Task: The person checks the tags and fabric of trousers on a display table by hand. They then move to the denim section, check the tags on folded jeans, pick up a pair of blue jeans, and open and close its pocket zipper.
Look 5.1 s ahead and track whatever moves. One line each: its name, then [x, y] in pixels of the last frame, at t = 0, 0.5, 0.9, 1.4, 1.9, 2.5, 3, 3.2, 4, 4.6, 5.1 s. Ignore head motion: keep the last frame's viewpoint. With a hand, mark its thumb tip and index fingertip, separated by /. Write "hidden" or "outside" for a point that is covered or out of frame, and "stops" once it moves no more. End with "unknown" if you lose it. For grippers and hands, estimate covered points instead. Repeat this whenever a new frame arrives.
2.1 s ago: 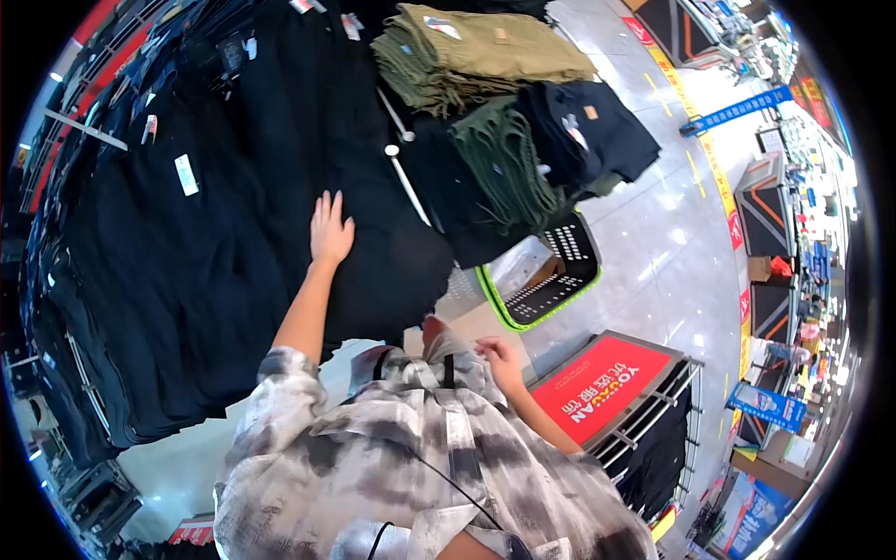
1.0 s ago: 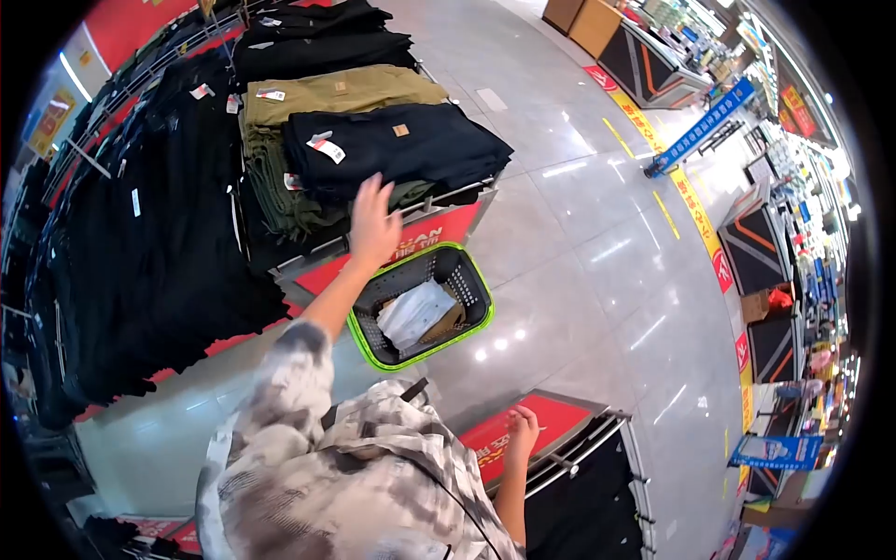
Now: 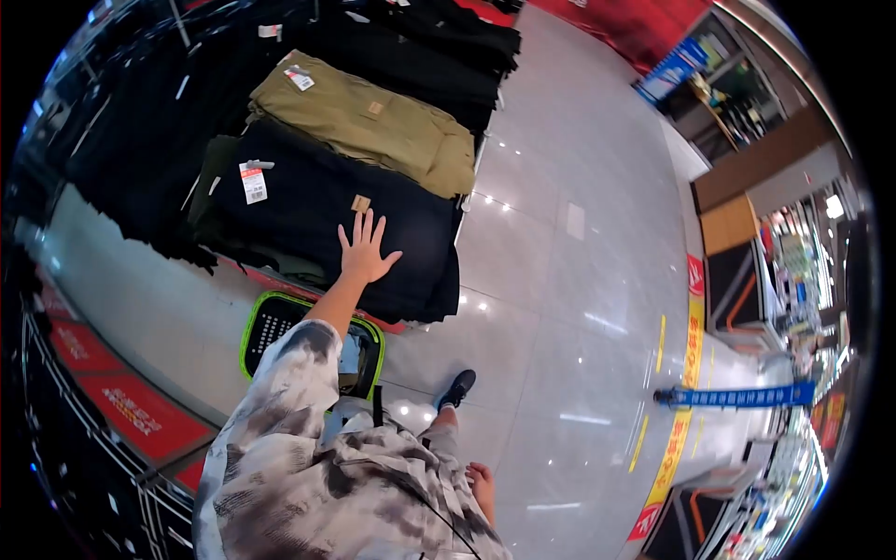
black trousers with grey leaf logo: [399, 70] [399, 70] [399, 70] [399, 70] [399, 70] [399, 70] [399, 70] [399, 70] [381, 63] [393, 63] [392, 68]
left hand: [398, 253]/[382, 217] [425, 256]/[390, 228] [434, 254]/[387, 224] [469, 150]/[442, 155] [443, 80]/[425, 75] [505, 103]/[490, 85] [476, 106]/[475, 105] [455, 105]/[455, 101] [336, 29]/[326, 20] [362, 29]/[357, 23] [344, 25]/[337, 26]
right hand: [472, 469]/[471, 463] [575, 365]/[572, 361] [555, 304]/[549, 301] [594, 222]/[589, 224] [597, 192]/[592, 195] [545, 109]/[544, 112] [434, 50]/[420, 35] [409, 69]/[396, 55] stops

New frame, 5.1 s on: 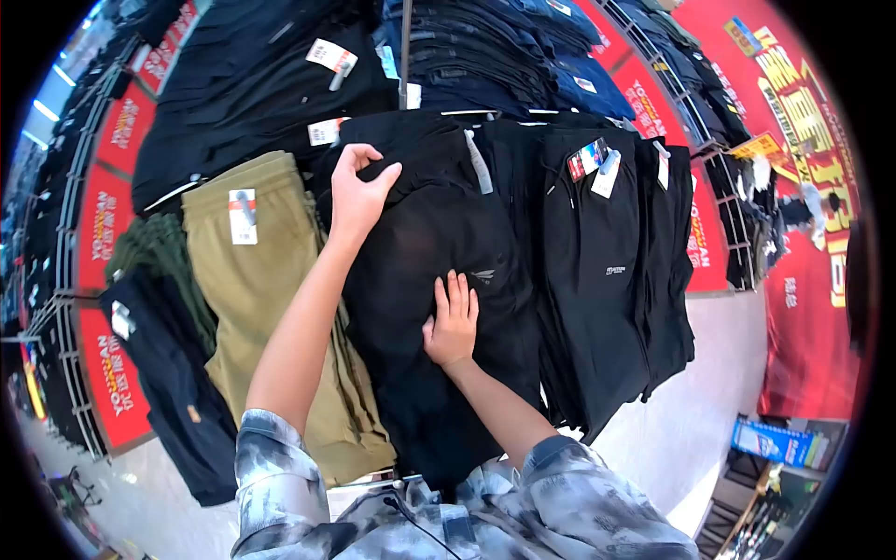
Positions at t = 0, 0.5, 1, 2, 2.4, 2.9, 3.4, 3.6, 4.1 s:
black trousers with grey leaf logo: [431, 294] [446, 346] [447, 374] [445, 352] [452, 354] [452, 354] [443, 354] stops
left hand: [396, 164]/[376, 159] [511, 460]/[527, 459] [451, 489]/[472, 474] [501, 451]/[512, 424] [504, 457]/[511, 432] [503, 459]/[512, 436] [506, 460]/[517, 437] [511, 459]/[515, 435] [501, 420]/[476, 411]
right hand: [432, 319]/[440, 280] [567, 383]/[528, 378] [532, 426]/[515, 417] [515, 414]/[508, 403] [513, 419]/[504, 410] [516, 428]/[506, 422] [500, 400]/[502, 367] [494, 395]/[494, 369] [510, 430]/[507, 422]

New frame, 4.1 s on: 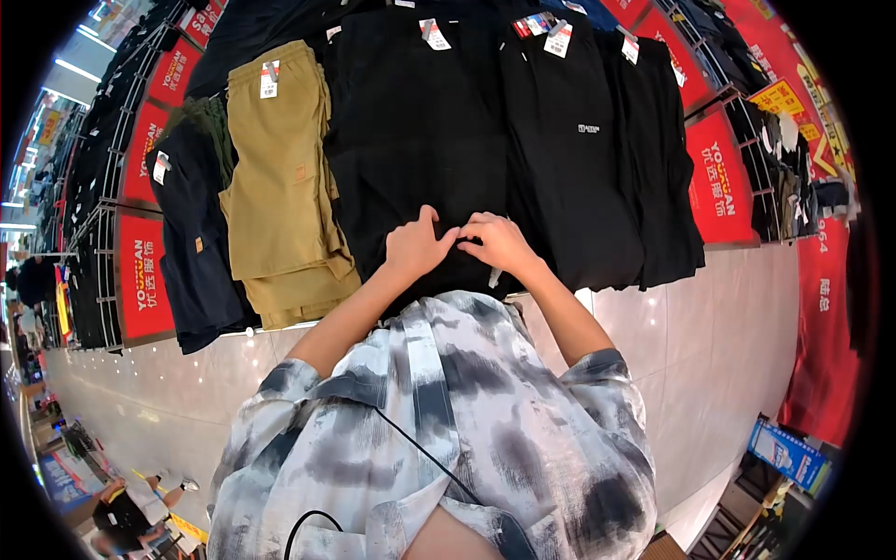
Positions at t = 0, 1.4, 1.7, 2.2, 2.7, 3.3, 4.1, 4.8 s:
left hand: [455, 231]/[430, 220] [445, 228]/[426, 221] [449, 215]/[426, 218] [429, 206]/[427, 220] [426, 211]/[421, 222] [451, 280]/[449, 260] [453, 288]/[444, 267] [456, 238]/[438, 248]
right hand: [465, 247]/[462, 237] [461, 233]/[454, 191] [457, 223]/[443, 188] [472, 222]/[454, 192] [466, 254]/[457, 243] [457, 257]/[461, 253] [464, 213]/[469, 211] [453, 227]/[461, 226]

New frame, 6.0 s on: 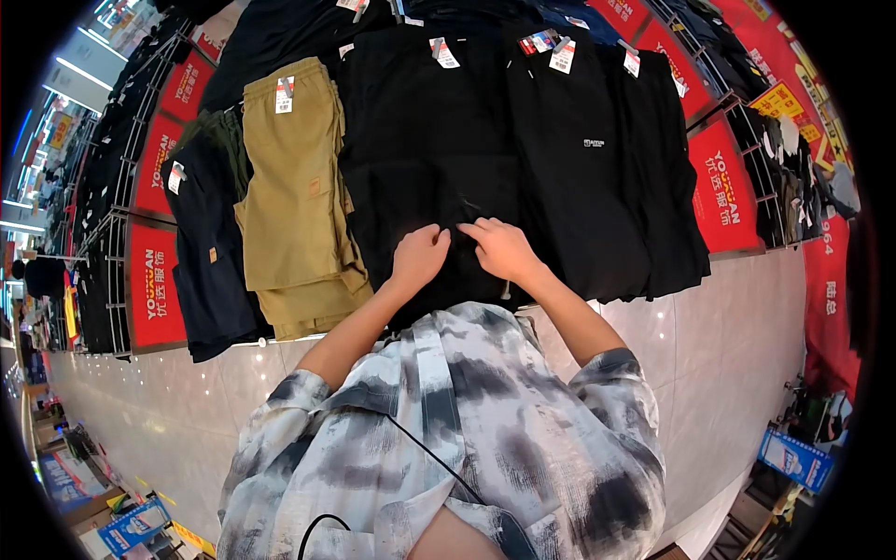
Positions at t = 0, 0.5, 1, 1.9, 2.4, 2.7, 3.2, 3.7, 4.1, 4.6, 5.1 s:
black trousers with grey leaf logo: [437, 235] [436, 231] [434, 232] [443, 236] [442, 236] [440, 232] [439, 237] [432, 251] [430, 253] [398, 245] [430, 123]
left hand: [446, 231]/[437, 244] [456, 240]/[443, 246] [480, 267]/[464, 268] [472, 184]/[463, 159] [464, 182]/[456, 169] [461, 178]/[456, 169] [458, 176]/[456, 164] [412, 329]/[412, 290] [413, 315]/[420, 289] [440, 182]/[427, 161] [387, 15]/[377, 17]
right hand: [481, 245]/[466, 228] [444, 214]/[442, 184] [416, 184]/[409, 173] [498, 244]/[489, 235] [483, 210]/[483, 205] [483, 228]/[482, 224] [487, 276]/[493, 274] [494, 291]/[509, 280] [500, 285]/[507, 295] [450, 262]/[491, 190] [497, 9]/outside

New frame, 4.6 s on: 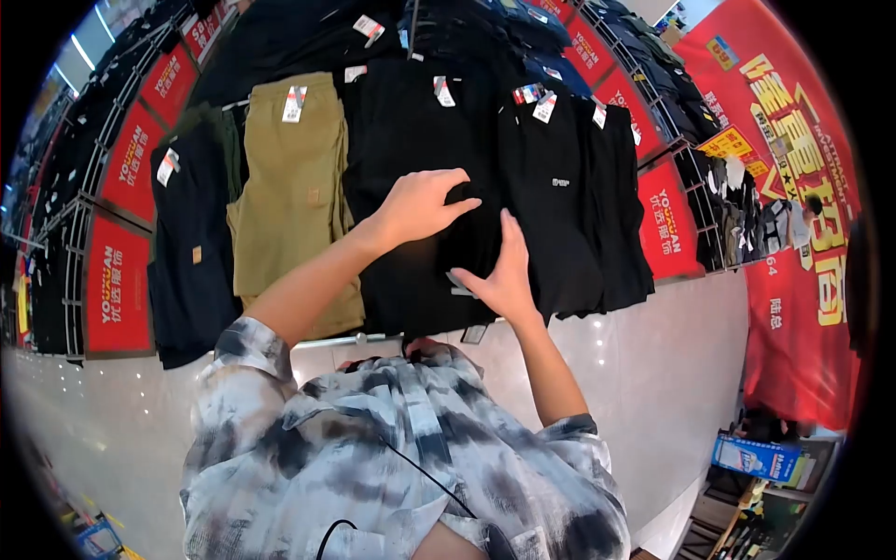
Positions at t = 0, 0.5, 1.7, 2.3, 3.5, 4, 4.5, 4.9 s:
black trousers with grey leaf logo: [427, 252] [450, 154] [438, 152] [441, 145] [438, 149] [432, 173] [451, 197] [450, 240]
left hand: [473, 203]/[461, 185] [427, 53]/[412, 52] [443, 86]/[449, 71] [443, 86]/[447, 72] [443, 90]/[445, 67] [435, 107]/[424, 94] [490, 167]/[490, 144] [518, 278]/[518, 252]
right hand: [465, 269]/[505, 214] [513, 67]/[518, 49] [452, 120]/[452, 128] [480, 136]/[482, 136] [447, 111]/[438, 121] [440, 132]/[423, 143] [460, 174]/[457, 177] [428, 234]/[427, 239]

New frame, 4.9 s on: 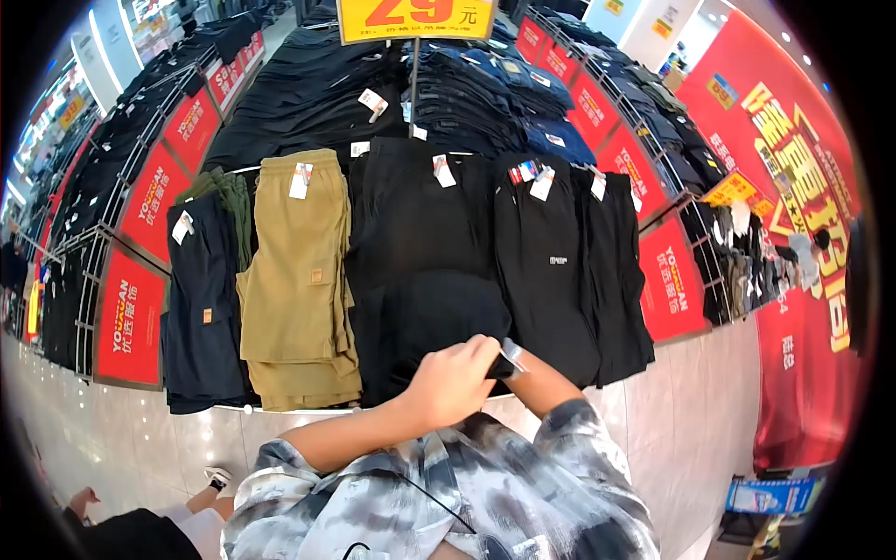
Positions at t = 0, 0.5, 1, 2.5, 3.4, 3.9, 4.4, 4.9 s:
black trousers with grey leaf logo: [434, 336] [428, 382] [431, 392] [431, 264] [436, 275] [439, 277] [433, 271] [414, 237]
left hand: [490, 380]/[490, 358] [453, 449]/[457, 430] [430, 464]/[433, 445] [451, 154]/[466, 127] [464, 254]/[457, 255] [464, 241]/[454, 242] [421, 186]/[416, 167] [374, 129]/[372, 109]
right hand: [419, 324]/[418, 328] [429, 374]/[428, 372] [434, 398]/[434, 391] [471, 257]/[472, 257] [470, 237]/[473, 237] [481, 199]/[482, 191] [458, 197]/[450, 171] [425, 137]/[423, 118]

